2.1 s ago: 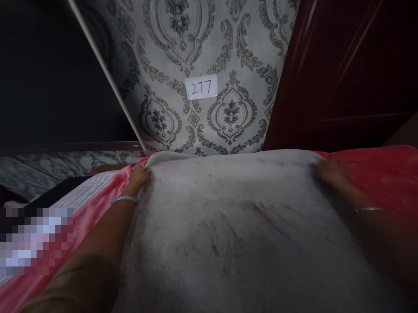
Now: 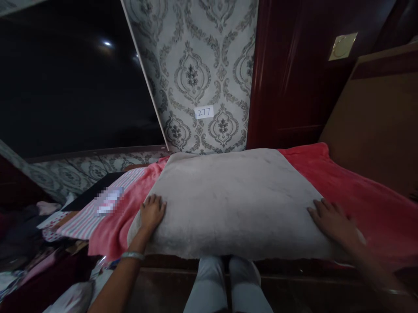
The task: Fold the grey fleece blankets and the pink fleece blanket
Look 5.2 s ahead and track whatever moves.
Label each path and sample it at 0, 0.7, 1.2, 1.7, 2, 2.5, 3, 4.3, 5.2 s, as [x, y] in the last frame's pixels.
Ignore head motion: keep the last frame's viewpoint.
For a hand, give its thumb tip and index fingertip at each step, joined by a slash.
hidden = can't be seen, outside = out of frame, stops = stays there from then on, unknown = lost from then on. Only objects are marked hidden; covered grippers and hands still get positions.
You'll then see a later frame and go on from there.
grey fleece blanket: [232, 203] [232, 203] [232, 203] [224, 200] [225, 197] [222, 196] [223, 193] [227, 196] [228, 199]
left hand: [164, 201]/[161, 197] [183, 182]/[184, 183] [181, 182]/[183, 183] [179, 172]/[181, 174] [181, 172]/[181, 173] [181, 171]/[179, 173] [180, 169]/[178, 173] [184, 174]/[185, 176] [182, 175]/[182, 176]
right hand: [309, 207]/[309, 202] [262, 180]/[262, 179] [263, 179]/[263, 179] [261, 178]/[261, 177] [259, 178]/[257, 175] [261, 176]/[259, 177] [263, 170]/[260, 171] [266, 172]/[265, 172] [273, 175]/[270, 177]

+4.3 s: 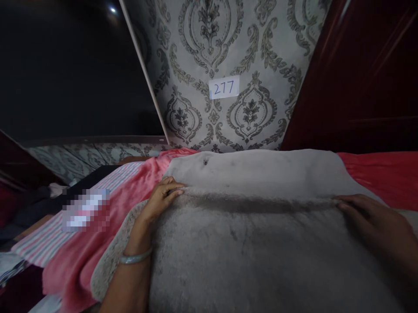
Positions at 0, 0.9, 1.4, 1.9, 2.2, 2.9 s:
grey fleece blanket: [251, 228] [251, 231] [253, 247] [254, 250] [259, 254] [252, 272]
left hand: [184, 189]/[187, 189] [182, 186]/[184, 186] [168, 202]/[169, 191] [166, 200]/[166, 196] [157, 201]/[159, 194] unknown
right hand: [338, 205]/[333, 202] [355, 213]/[342, 211] outside/[394, 239] [411, 262]/[387, 251] outside unknown

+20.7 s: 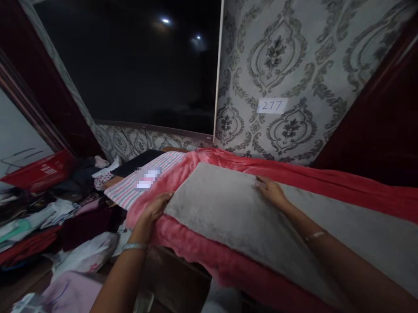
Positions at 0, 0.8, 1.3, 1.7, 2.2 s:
grey fleece blanket: [287, 224] [245, 208] [246, 210] [244, 207] [244, 206]
right hand: [256, 184]/[252, 177] [227, 171]/[226, 172] [214, 175]/[214, 169] [215, 171]/[216, 170] [217, 170]/[217, 170]

